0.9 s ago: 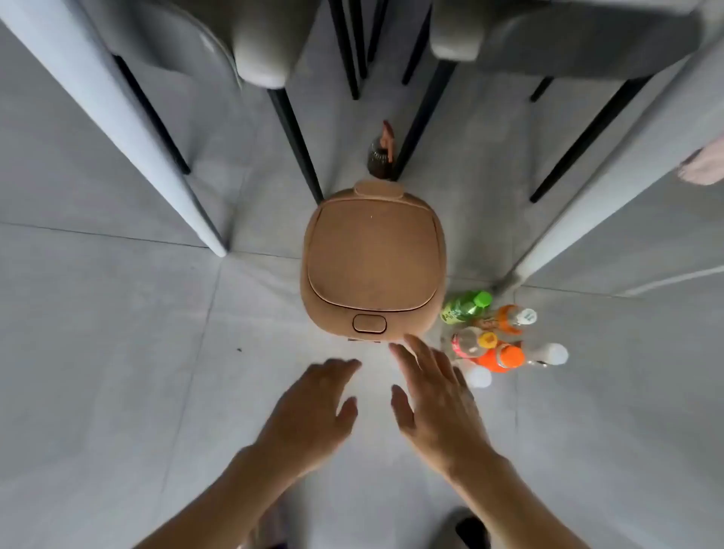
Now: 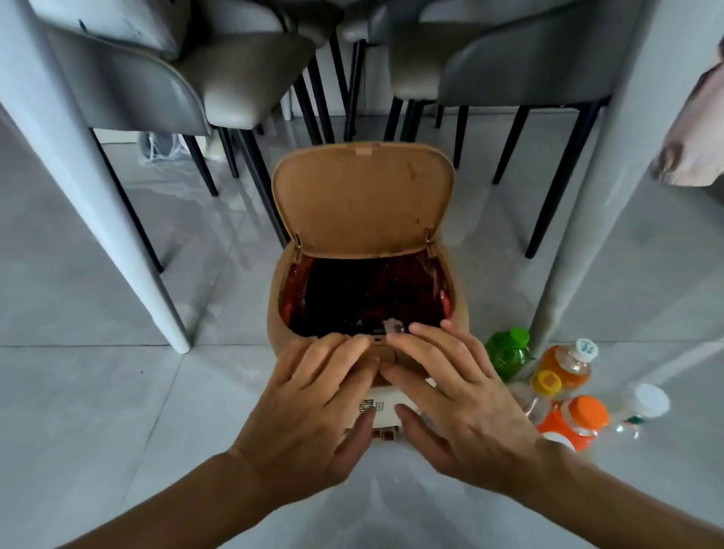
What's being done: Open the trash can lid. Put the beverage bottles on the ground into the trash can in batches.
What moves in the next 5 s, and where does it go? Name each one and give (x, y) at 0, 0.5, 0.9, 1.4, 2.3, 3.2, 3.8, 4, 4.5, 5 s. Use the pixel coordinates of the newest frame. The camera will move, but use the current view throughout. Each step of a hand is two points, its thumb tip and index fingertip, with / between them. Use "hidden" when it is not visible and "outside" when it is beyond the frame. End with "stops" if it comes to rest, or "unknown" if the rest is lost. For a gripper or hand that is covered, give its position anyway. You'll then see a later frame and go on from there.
clear bottle with cream and red label: (552, 443) (552, 443) (535, 475) (492, 186) (327, 297) (338, 291) stops
yellow-capped bottle with red label: (532, 396) (532, 396) (540, 401) (603, 233) (386, 304) (403, 294) stops
green tea bottle: (506, 353) (506, 353) (506, 353) (506, 353) (506, 353) (506, 353) (513, 300) (448, 152) (317, 309) (324, 313)
orange bottle with orange cap: (571, 424) (571, 424) (571, 424) (571, 424) (571, 424) (571, 424) (564, 330) (583, 190) (401, 297) (412, 318)
left hand: (370, 414)/(370, 367) (542, 475)/(568, 443) (502, 472)/(547, 444) (537, 54)/outside (326, 277)/(323, 284) (514, 351)/(546, 326) (580, 258)/(572, 228) (492, 56)/(488, 30) (308, 292)/(318, 271) (395, 273)/(402, 259)
right hand: (398, 404)/(385, 363) (564, 391)/(549, 356) (540, 398)/(524, 363) (644, 135)/(705, 99) (393, 269)/(395, 258) (571, 385)/(567, 360) (584, 287)/(597, 259) (654, 110)/(695, 70) (387, 264)/(393, 241) (438, 281)/(430, 279)

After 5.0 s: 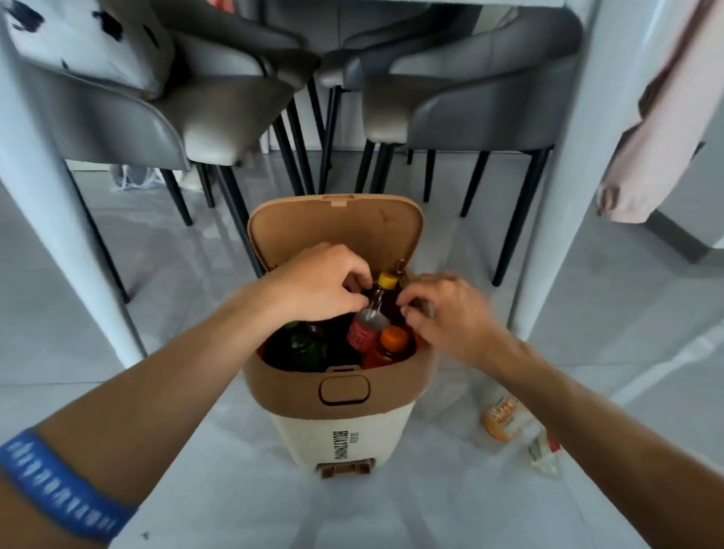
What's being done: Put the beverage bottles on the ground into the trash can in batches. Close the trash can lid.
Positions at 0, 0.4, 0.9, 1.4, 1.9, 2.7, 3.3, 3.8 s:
brown trash can lid: (336, 229) (336, 229) (336, 229) (336, 229) (336, 229) (339, 239) (339, 297) (337, 311)
white-capped bottle with orange label: (506, 417) (521, 406) (506, 394) (349, 275) (293, 361) (281, 365) hidden hidden
clear bottle with wide white cap: (545, 451) (545, 451) (550, 399) (448, 242) (340, 306) (328, 348) hidden hidden
left hand: (367, 302)/(373, 289) (555, 372)/(561, 345) (555, 359)/(558, 344) (363, 216)/(367, 183) (294, 363)/(297, 350) (276, 215)/(265, 246) (303, 347)/(294, 316) (299, 384)/(295, 378)
right hand: (407, 309)/(400, 307) (568, 375)/(563, 357) (554, 369)/(578, 344) (494, 164)/(528, 142) (338, 263)/(352, 237) (391, 256)/(387, 233) (381, 339)/(393, 335) (375, 377)/(384, 370)

